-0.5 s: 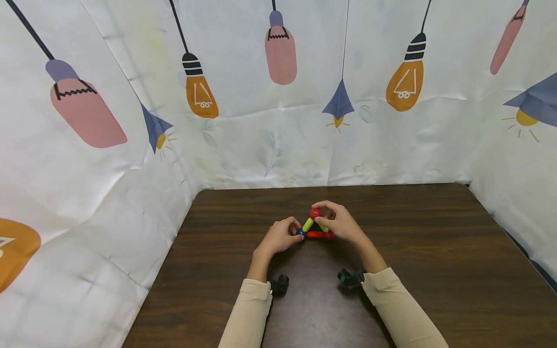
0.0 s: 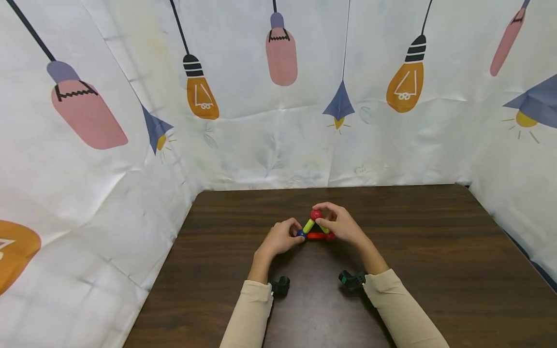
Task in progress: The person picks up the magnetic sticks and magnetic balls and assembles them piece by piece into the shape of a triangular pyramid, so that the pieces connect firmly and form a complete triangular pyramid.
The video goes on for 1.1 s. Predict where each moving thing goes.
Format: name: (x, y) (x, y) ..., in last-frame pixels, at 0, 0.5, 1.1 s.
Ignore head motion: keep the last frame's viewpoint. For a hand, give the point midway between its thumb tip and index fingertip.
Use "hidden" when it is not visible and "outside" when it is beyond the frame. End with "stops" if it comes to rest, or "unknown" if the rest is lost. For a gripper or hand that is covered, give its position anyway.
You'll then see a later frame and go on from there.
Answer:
right hand: (307, 216) (307, 216) (322, 228)

